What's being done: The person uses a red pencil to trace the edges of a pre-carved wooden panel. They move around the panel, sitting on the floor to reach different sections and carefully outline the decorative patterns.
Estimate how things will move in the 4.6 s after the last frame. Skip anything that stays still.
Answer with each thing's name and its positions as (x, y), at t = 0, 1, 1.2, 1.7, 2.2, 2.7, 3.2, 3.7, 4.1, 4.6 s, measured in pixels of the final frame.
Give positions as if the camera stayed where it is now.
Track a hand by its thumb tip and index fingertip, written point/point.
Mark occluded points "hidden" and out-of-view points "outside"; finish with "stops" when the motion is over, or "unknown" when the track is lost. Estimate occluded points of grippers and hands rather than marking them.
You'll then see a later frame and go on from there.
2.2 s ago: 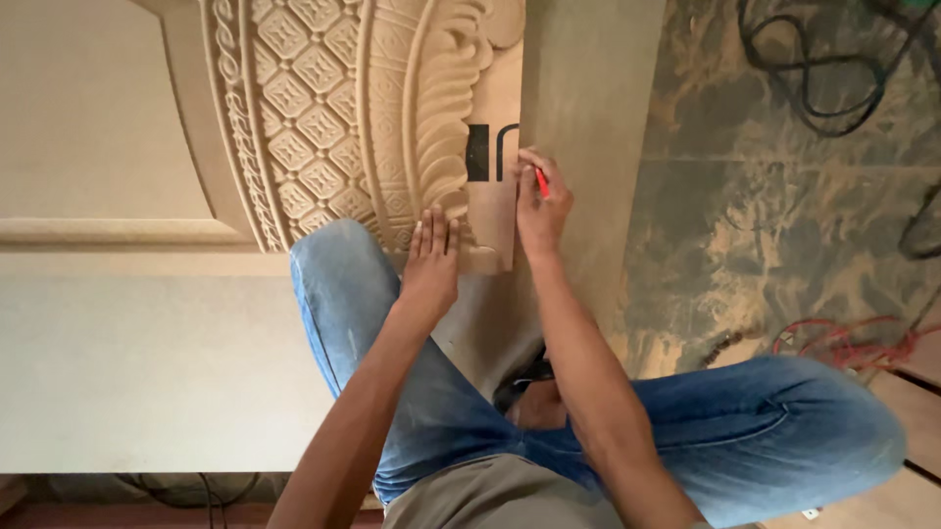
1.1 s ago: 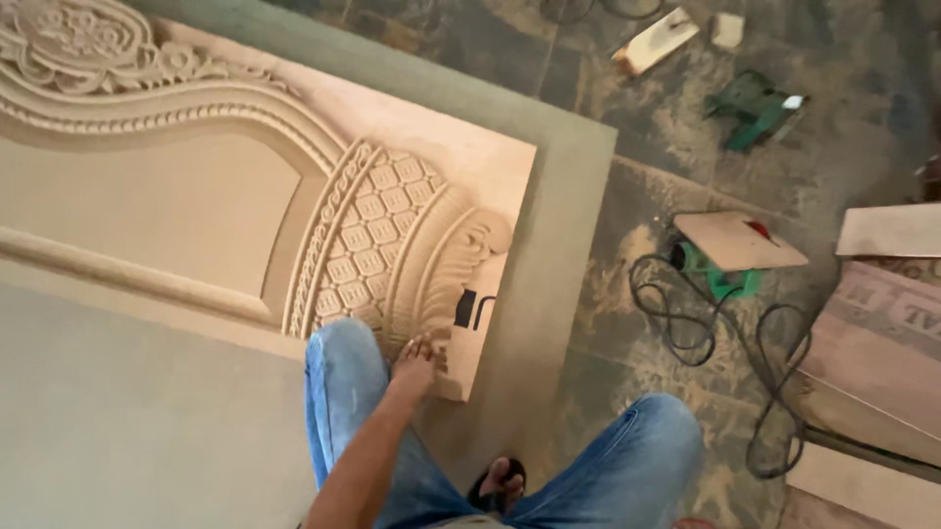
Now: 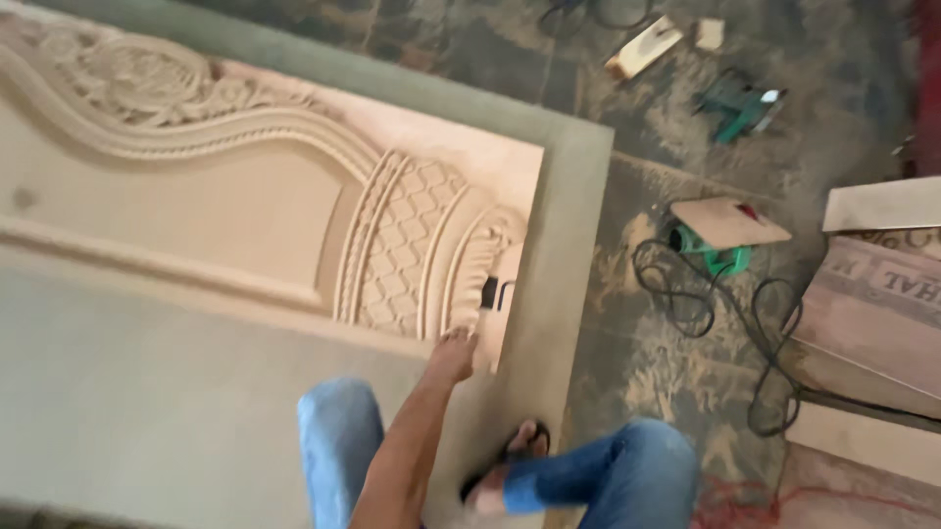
red pencil: hidden (637, 495) (434, 492) outside outside outside outside outside outside outside
left hand: (466, 356)/(475, 333) outside outside outside outside outside outside outside outside outside
right hand: (566, 276)/(579, 262) (600, 488)/(602, 460) (385, 516)/(416, 467) outside outside outside outside outside outside outside

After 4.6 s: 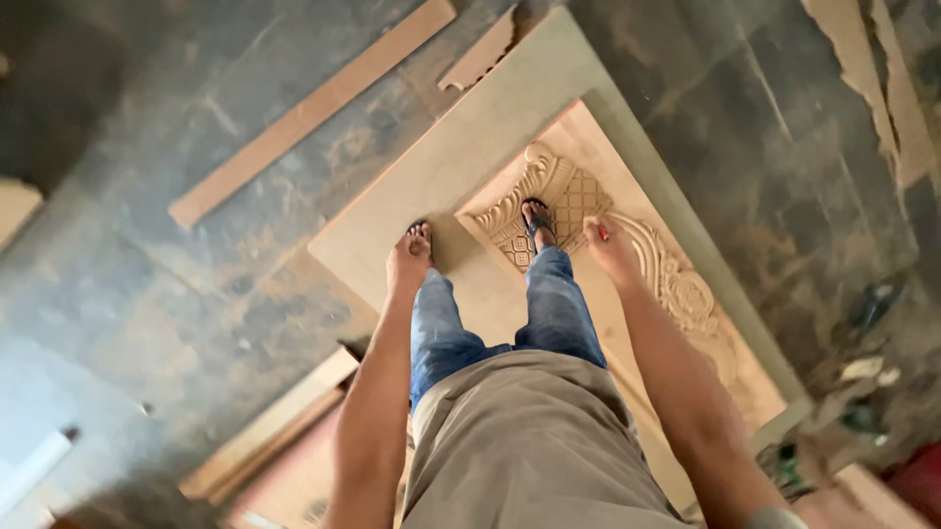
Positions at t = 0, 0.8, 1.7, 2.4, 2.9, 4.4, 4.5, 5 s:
red pencil: (603, 232) (517, 167) (479, 205) (480, 205) (479, 205) (435, 179) (430, 180) (435, 174)
left hand: (424, 243)/(422, 242) (470, 232)/(460, 233) (469, 222)/(460, 221) (469, 221)/(459, 221) (476, 230)/(467, 215) (477, 217)/(459, 222) stops
right hand: (587, 223)/(584, 223) (506, 172)/(504, 170) (479, 212)/(474, 213) (482, 210)/(477, 212) (480, 211)/(476, 209) (438, 179)/(426, 183) (433, 183)/(420, 187) (436, 176)/(425, 180)

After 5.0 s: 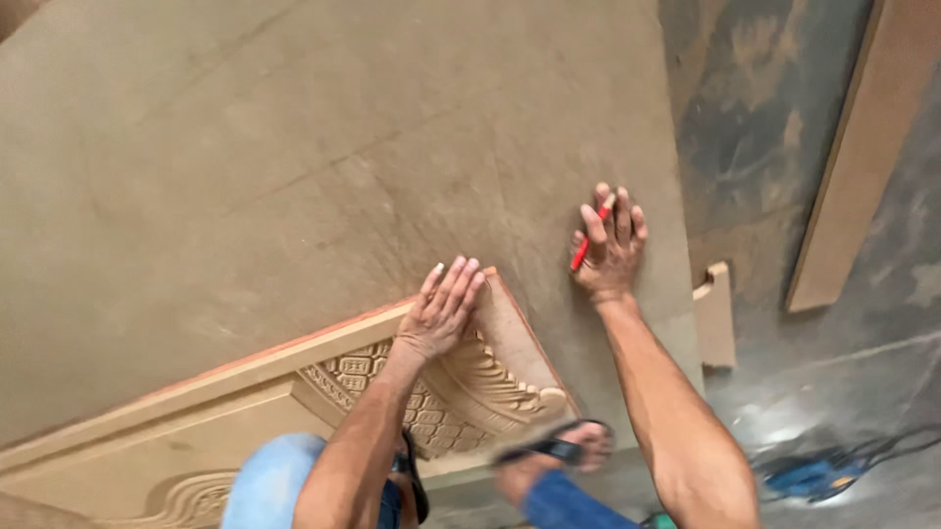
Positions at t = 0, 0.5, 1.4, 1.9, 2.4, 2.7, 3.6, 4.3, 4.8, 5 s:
red pencil: (591, 235) (497, 240) (434, 226) (411, 255) (408, 249) (464, 254) (546, 331) (564, 400) (562, 395) (561, 391)
left hand: (473, 305)/(478, 270) (471, 297)/(458, 255) (437, 350)/(405, 356) (509, 397)/(486, 410) (509, 401)/(483, 415) (509, 406)/(483, 417) (513, 398)/(487, 408) (548, 370)/(516, 387) stops
right hand: (579, 228)/(585, 207) (489, 246)/(481, 222) (442, 231)/(406, 221) (413, 261)/(388, 265) (427, 251)/(399, 257) (451, 267)/(449, 260) (513, 342)/(506, 344) (561, 402)/(549, 408) (561, 395)/(548, 405) (561, 392)/(547, 399)

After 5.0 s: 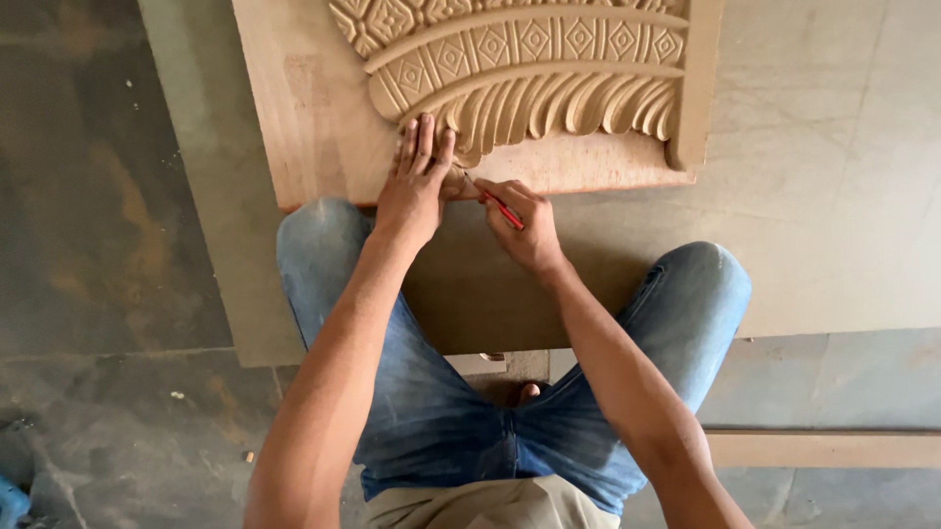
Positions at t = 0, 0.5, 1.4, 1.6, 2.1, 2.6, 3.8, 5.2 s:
red pencil: (497, 204) (501, 201) (521, 194) (502, 197) (493, 207) (470, 214) (512, 201) (514, 185)
left hand: (433, 185)/(449, 131) (437, 175)/(451, 129) (440, 183)/(449, 130) (434, 175)/(454, 126) (434, 175)/(453, 125) (448, 174)/(454, 120) (449, 167)/(476, 136) (455, 165)/(477, 136)
right hand: (492, 204)/(482, 181) (496, 203)/(480, 182) (512, 191)/(503, 171) (495, 189)/(490, 169) (486, 197)/(484, 173) (464, 200)/(470, 186) (503, 199)/(490, 174) (508, 175)/(505, 159)

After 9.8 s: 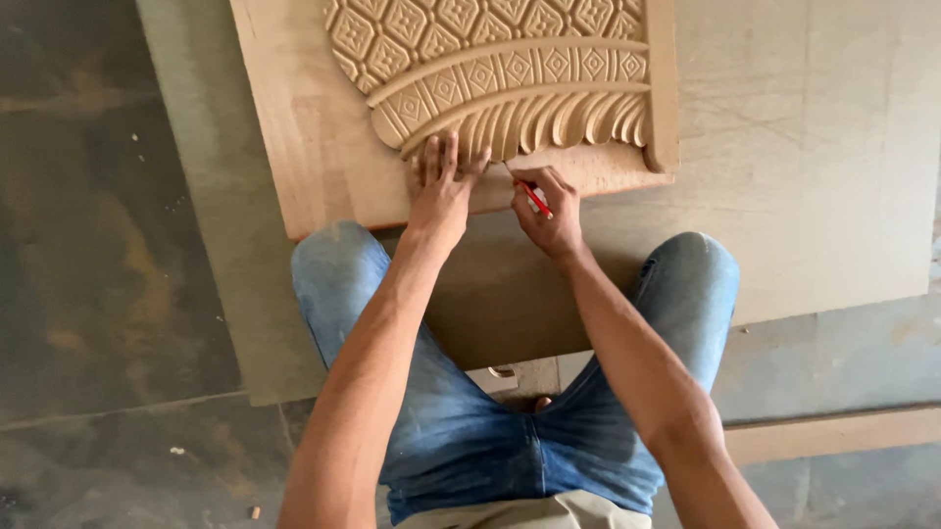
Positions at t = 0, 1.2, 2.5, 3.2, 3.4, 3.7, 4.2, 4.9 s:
red pencil: (531, 195) (555, 194) (520, 206) (550, 198) (548, 196) (542, 197) (545, 197) (579, 184)
left hand: (453, 200)/(484, 153) (466, 191)/(489, 151) (466, 194)/(489, 151) (467, 188)/(495, 178) (494, 172)/(517, 130) (496, 169)/(515, 130) (499, 167)/(512, 133) (503, 176)/(507, 162)
right hand: (520, 189)/(519, 173) (540, 183)/(537, 172) (515, 189)/(518, 177) (540, 186)/(540, 169) (537, 188)/(535, 170) (531, 190)/(528, 168) (534, 195)/(530, 172) (570, 179)/(554, 165)

